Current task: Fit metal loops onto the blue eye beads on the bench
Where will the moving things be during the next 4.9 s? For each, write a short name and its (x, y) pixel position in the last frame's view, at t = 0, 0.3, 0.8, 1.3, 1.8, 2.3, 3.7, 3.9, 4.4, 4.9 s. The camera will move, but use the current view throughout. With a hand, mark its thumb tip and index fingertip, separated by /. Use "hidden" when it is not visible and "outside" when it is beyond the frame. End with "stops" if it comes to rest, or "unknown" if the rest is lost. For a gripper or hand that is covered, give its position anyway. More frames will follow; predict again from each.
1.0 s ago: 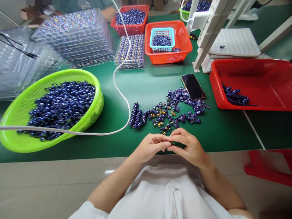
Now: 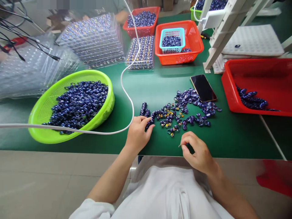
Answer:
blue eye bead with gold fitting: (180, 145) (179, 145) (174, 147) (175, 147) (175, 147) (179, 141) (178, 141) (177, 142) (175, 140) (173, 144)
blue metal loop: hidden hidden (163, 130) (172, 136) (173, 136) (178, 139) (177, 140) (176, 140) (173, 137) hidden
left hand: (153, 125)/(153, 119) (151, 123)/(155, 121) (162, 132)/(164, 128) (173, 136)/(175, 134) (176, 141)/(175, 133) (179, 143)/(178, 139) (177, 143)/(178, 138) (175, 143)/(179, 138) (174, 138)/(174, 135) (176, 141)/(175, 139)
right hand: (185, 146)/(184, 148) (183, 146)/(182, 147) (178, 147)/(175, 148) (180, 148)/(177, 148) (180, 148)/(177, 148) (181, 140)/(179, 142) (179, 140)/(182, 143) (178, 140)/(182, 142) (178, 141)/(178, 139) (179, 146)/(174, 144)

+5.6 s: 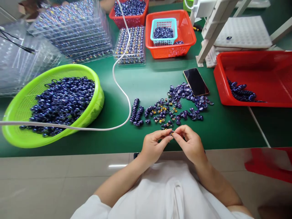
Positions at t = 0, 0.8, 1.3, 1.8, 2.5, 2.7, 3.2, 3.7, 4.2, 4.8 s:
blue eye bead with gold fitting: (172, 133) (174, 136) (171, 141) (171, 140) (171, 140) (170, 140) (170, 141) (172, 141) (174, 143) (171, 137)
left hand: (172, 137)/(173, 132) (172, 135)/(172, 132) (171, 133)/(170, 130) (172, 138)/(172, 134) (170, 138)/(171, 134) (169, 138)/(172, 135) (169, 139)/(171, 136) (171, 139)/(173, 137) (174, 140)/(175, 140) (170, 135)/(170, 133)
right hand: (174, 134)/(175, 136) (169, 138)/(169, 138) (177, 142)/(171, 141) (177, 141)/(173, 139) (176, 139)/(172, 138) (175, 139)/(171, 139) (175, 139)/(170, 139) (176, 138)/(173, 139) (178, 137)/(176, 140) (196, 122)/(192, 119)

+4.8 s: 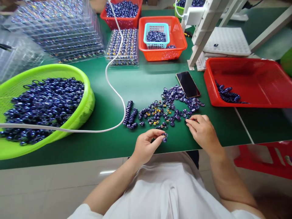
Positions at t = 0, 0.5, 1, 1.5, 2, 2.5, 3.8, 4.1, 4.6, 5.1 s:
blue eye bead with gold fitting: (165, 139) (165, 138) (162, 138) (162, 139) (162, 139) (167, 139) (166, 140) (165, 145) stops
blue bead cap: (186, 121) (170, 138) (167, 136) (164, 136) (164, 135) (166, 135) (166, 135) (168, 139) hidden hidden
left hand: (164, 137)/(164, 135) (165, 135)/(165, 132) (162, 136)/(162, 132) (163, 136)/(162, 133) (162, 137)/(163, 132) (164, 140)/(166, 135) (164, 138)/(165, 137) (165, 140)/(164, 140) (171, 152)/(172, 139) (168, 152)/(168, 140)
right hand: (189, 123)/(185, 121) (170, 141)/(170, 136) (169, 139)/(168, 136) (168, 139)/(163, 134) (167, 138)/(164, 135) (168, 138)/(166, 134) (170, 139)/(166, 135) (167, 141)/(165, 137) (166, 146)/(164, 145) (164, 147)/(162, 147)

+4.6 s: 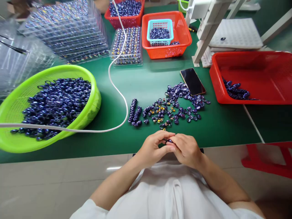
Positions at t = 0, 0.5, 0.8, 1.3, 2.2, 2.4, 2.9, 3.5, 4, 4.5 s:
blue eye bead with gold fitting: (169, 141) (168, 141) (156, 140) hidden hidden hidden hidden hidden hidden hidden
blue eye bead with gold fitting: hidden hidden hidden hidden (170, 132) (171, 134) (170, 141) stops
left hand: (176, 149)/(177, 136) (173, 149)/(172, 138) (160, 144)/(159, 133) unknown
right hand: (171, 144)/(168, 143) (168, 145)/(167, 145) (163, 145)/(156, 136) (183, 125)/(180, 122) (173, 135)/(173, 137) (172, 139)/(171, 133) (171, 144)/(167, 139) (172, 139)/(170, 140) (173, 140)/(170, 141) (174, 140)/(172, 141)

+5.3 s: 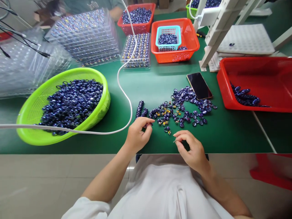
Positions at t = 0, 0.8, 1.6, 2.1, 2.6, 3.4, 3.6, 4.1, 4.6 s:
blue eye bead with gold fitting: (175, 141) (175, 147) (177, 141) (175, 141) (174, 138) (171, 141) (172, 139) (177, 135) (177, 136)
blue metal loop: (151, 123) (172, 142) (176, 141) (175, 141) (173, 137) hidden hidden hidden hidden
left hand: (150, 124)/(155, 123) (174, 144)/(176, 139) (175, 143)/(177, 140) (174, 143)/(177, 140) (174, 141)/(176, 136) (173, 139)/(171, 137) (174, 139)/(172, 137) (175, 139)/(178, 133) (177, 139)/(178, 135)
right hand: (179, 143)/(177, 144) (180, 149)/(178, 151) (179, 141)/(179, 144) (177, 141)/(179, 143) (175, 138)/(179, 140) (175, 146)/(172, 143) (176, 143)/(173, 141) (179, 139)/(177, 138) (180, 138)/(180, 140)

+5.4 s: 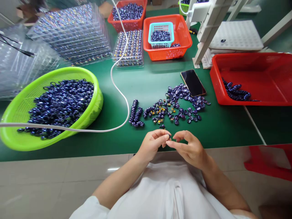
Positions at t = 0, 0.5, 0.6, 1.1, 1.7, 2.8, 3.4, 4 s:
blue bead cap: hidden hidden hidden hidden hidden hidden (188, 121) (173, 134)
left hand: (170, 136)/(170, 136) (170, 137)/(172, 135) (170, 138)/(172, 135) (170, 139)/(173, 134) (169, 140)/(173, 136) (171, 141)/(173, 139) (171, 134)/(171, 133) (169, 132)/(169, 129)
right hand: (177, 144)/(168, 145) (178, 141)/(174, 139) (177, 142)/(173, 139) (176, 141)/(174, 141) (176, 141)/(173, 142) (176, 138)/(173, 140) (189, 124)/(187, 121) (176, 136)/(174, 134)

